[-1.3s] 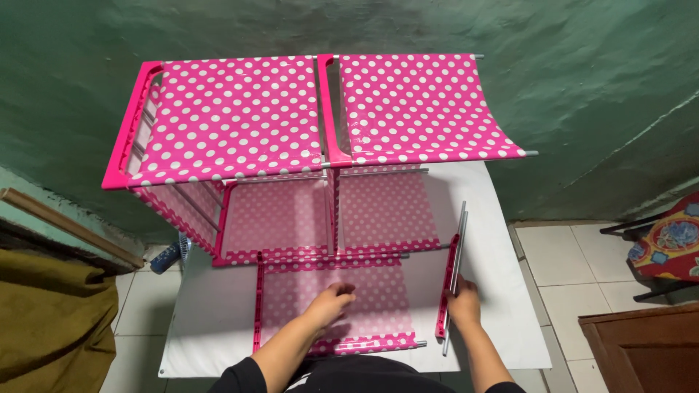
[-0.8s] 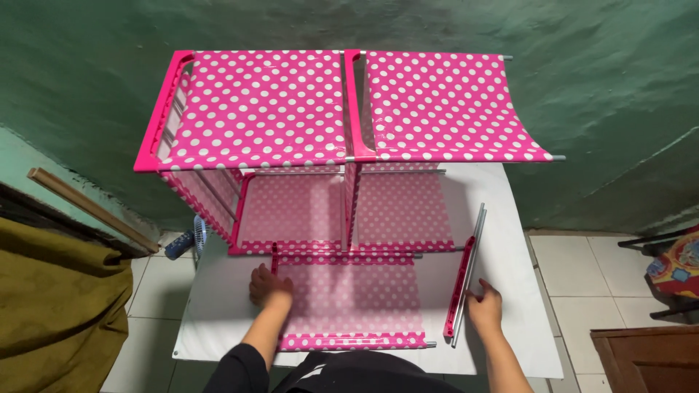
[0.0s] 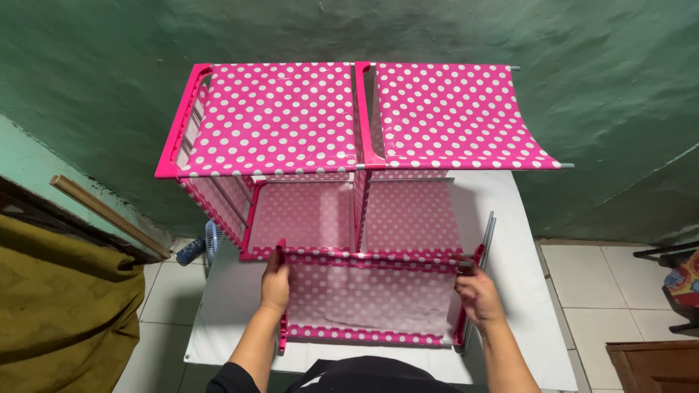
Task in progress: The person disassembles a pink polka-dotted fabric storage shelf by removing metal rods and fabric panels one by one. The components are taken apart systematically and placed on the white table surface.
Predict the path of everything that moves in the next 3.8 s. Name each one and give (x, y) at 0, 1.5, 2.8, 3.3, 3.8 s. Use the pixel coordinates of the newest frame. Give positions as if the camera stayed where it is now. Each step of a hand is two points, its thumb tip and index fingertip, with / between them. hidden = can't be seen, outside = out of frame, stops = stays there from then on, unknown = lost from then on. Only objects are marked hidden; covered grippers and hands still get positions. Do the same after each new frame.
small polka-dot fabric panel: (369, 297) (378, 317) (398, 325) (409, 337) (389, 313)
pink plastic side bracket: (282, 297) (296, 290) (319, 294) (318, 306) (296, 310)
silver metal rod: (371, 258) (386, 279) (431, 304) (440, 310) (398, 269)
silver metal rod: (369, 338) (367, 353) hidden hidden (375, 358)
left hand: (286, 261)/(282, 239) (309, 247)/(315, 245) (336, 296)/(335, 273) (334, 274)/(331, 276) (302, 261)/(308, 258)
right hand: (461, 277)/(457, 257) (430, 291)/(443, 300) (358, 294)/(374, 286) (354, 296)/(379, 295) (377, 269)/(392, 252)

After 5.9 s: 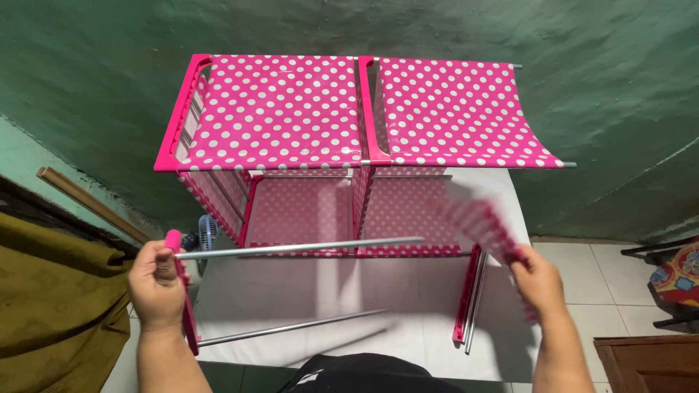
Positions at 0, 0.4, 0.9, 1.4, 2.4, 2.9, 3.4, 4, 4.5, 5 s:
small polka-dot fabric panel: (488, 235) (516, 305) (476, 294) (480, 293) (521, 293) (504, 292) (497, 307) stops
pink plastic side bracket: (182, 293) (218, 300) (253, 286) (266, 279) (267, 284) (267, 284) (289, 264) (296, 280) (321, 289) (334, 292)
silver metal rod: (300, 248) (340, 276) (366, 278) (367, 268) (370, 263) (370, 262) (382, 264) (373, 309) (428, 348) (407, 354)
silver metal rod: (293, 327) (318, 356) (331, 353) (336, 347) (336, 347) (336, 348) (340, 349) (353, 341) (435, 249) (433, 270)
left hand: (164, 251)/(182, 253) (212, 257)/(227, 258) (262, 251)/(266, 256) (277, 246)/(278, 253) (279, 241)/(281, 251) (279, 241)/(281, 251) (304, 238)/(300, 243) (315, 287)/(319, 275) (307, 280)/(314, 272) (329, 301)/(340, 278)
right hand: (509, 262)/(509, 250) (531, 284)/(556, 274) (474, 283)/(507, 259) (503, 276)/(521, 273) (481, 286)/(492, 278) (473, 277)/(495, 275) (466, 256)/(468, 244) (386, 314)/(379, 320) (398, 357)/(392, 333) (395, 363)/(388, 347)

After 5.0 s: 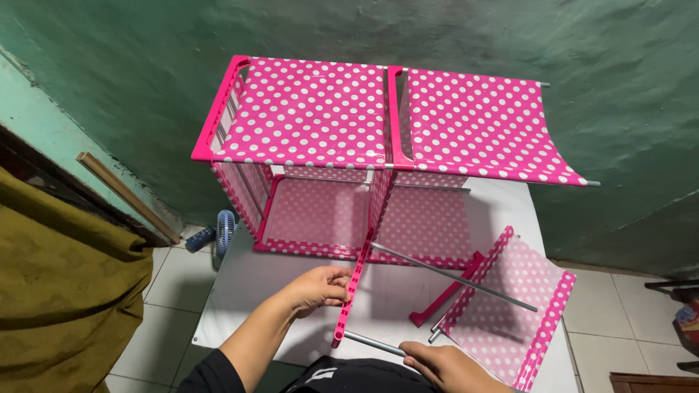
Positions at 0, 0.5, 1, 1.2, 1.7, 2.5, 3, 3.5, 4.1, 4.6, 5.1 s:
pink plastic side bracket: (353, 288) (371, 280) (431, 234) (428, 214) (401, 248) (382, 254) (370, 255) (300, 260) (317, 270) (323, 270) (324, 269)
silver metal rod: (421, 358) (440, 361) (509, 319) (529, 272) (510, 311) (477, 324) (487, 287) (504, 281) (487, 299) (496, 307) (500, 306)
silver metal rod: (453, 277) (470, 260) (395, 305) (389, 309) (375, 341) (374, 329) (364, 340) (387, 352) (386, 355) (388, 343) (400, 344)
left hand: (347, 297)/(359, 276) (361, 300)/(365, 259) (332, 241)/(354, 215) (338, 235)/(351, 216) (338, 289)/(348, 278) (330, 272)/(327, 275) (345, 292)/(337, 275) (295, 253)/(306, 268) (321, 268)/(322, 282) (329, 266)/(332, 278) (328, 258)/(331, 274)
right hand: (408, 365)/(402, 349) (422, 366)/(412, 356) (516, 317)/(486, 326) (519, 278)/(504, 268) (502, 282)/(474, 292) (485, 316)/(474, 343) (464, 289)/(471, 290) (485, 284)/(488, 278) (484, 287)/(516, 274) (496, 293)/(509, 282) (496, 290)/(504, 273)

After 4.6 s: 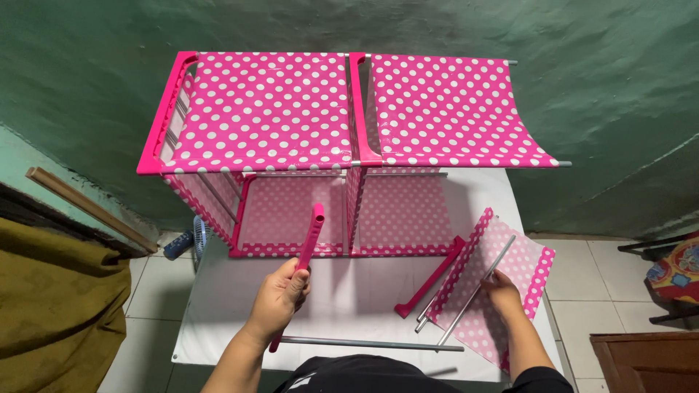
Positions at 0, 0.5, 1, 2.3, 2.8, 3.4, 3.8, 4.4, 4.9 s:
pink plastic side bracket: (298, 276) (298, 276) (313, 282) (300, 255) (314, 303) (298, 262) (314, 289) (376, 282) (460, 281)
silver metal rod: (371, 344) (378, 349) (396, 358) outside (433, 367) (431, 360) (515, 308) (513, 281) (513, 281)
left hand: (303, 272)/(308, 283) (302, 264)/(308, 280) (295, 265)/(297, 246) (295, 265)/(310, 262) (328, 284)/(341, 272) (302, 266)/(307, 280) (311, 290)/(316, 293) (369, 302)/(374, 284) (409, 324)/(405, 280)
right hand: (478, 275)/(490, 263) (477, 274)/(484, 255) (448, 315)/(432, 318) (416, 344)/(402, 316) (446, 276)/(446, 256) (426, 337)/(412, 311) (503, 285)/(511, 270) (488, 282)/(510, 272) (448, 290)/(440, 284)

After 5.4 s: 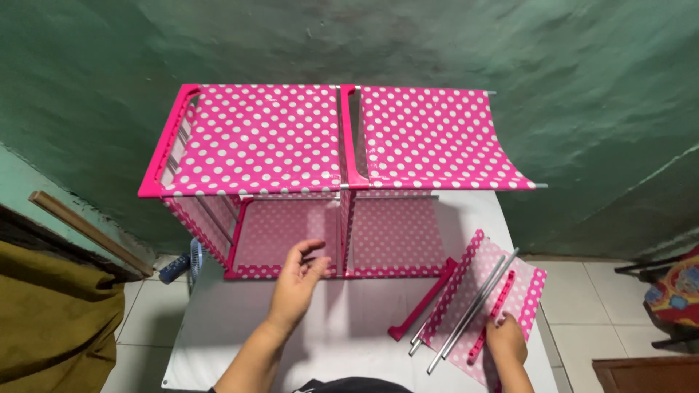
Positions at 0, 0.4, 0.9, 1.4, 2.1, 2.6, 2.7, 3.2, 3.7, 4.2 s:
pink polka-dot shelf frame: (262, 183) (260, 181) (259, 181) (232, 183) (234, 185) (226, 183) (224, 184) (225, 192) (220, 188) (218, 182)
large polka-dot fabric cover: (434, 143) (433, 142) (453, 138) (436, 138) (437, 140) (443, 145) (443, 145) (448, 178) (519, 187) (479, 178)
pink plastic side bracket: (424, 300) (424, 300) (424, 300) (426, 303) (495, 297) stops
pink plastic side bracket: (491, 317) (507, 304) stops
left hand: (323, 263)/(319, 243) (260, 184)/(278, 186) (260, 186)/(267, 188) (223, 180)/(231, 177) (215, 187)/(227, 184) (201, 186)/(212, 182) (201, 187)/(212, 182) (202, 194)/(211, 190) (198, 184)/(207, 180) (182, 176)/(194, 172)
right hand: (485, 312)/(502, 310) (514, 188)/(499, 189) (542, 170)/(537, 173) (439, 280)/(454, 261) (442, 288)/(437, 267) (494, 279)/(491, 276) (519, 277)/(516, 270) (533, 159)/(516, 163) (634, 143)/(619, 150) (466, 274)/(470, 278)

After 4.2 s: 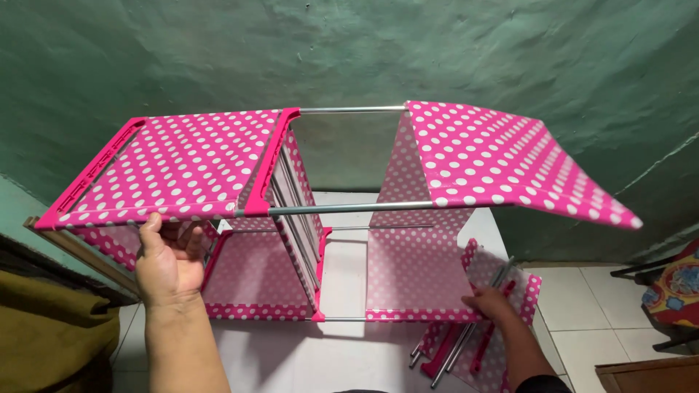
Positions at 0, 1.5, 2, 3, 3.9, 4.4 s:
pink polka-dot shelf frame: (197, 215) (220, 216) (212, 219) (221, 230) stops
large polka-dot fabric cover: (464, 196) (472, 249) (473, 265) (443, 291) (419, 315) (418, 318)
left hand: (151, 214)/(165, 208) (184, 214)/(195, 210) (170, 219)/(183, 213) (370, 318)/(378, 331) (358, 336)/(360, 327) (356, 339)/(357, 333)
right hand: (458, 296)/(464, 299) (491, 336)/(489, 304) (546, 318)/(539, 306) (432, 360)/(437, 340) (466, 327)/(462, 326) (467, 316)/(478, 300)

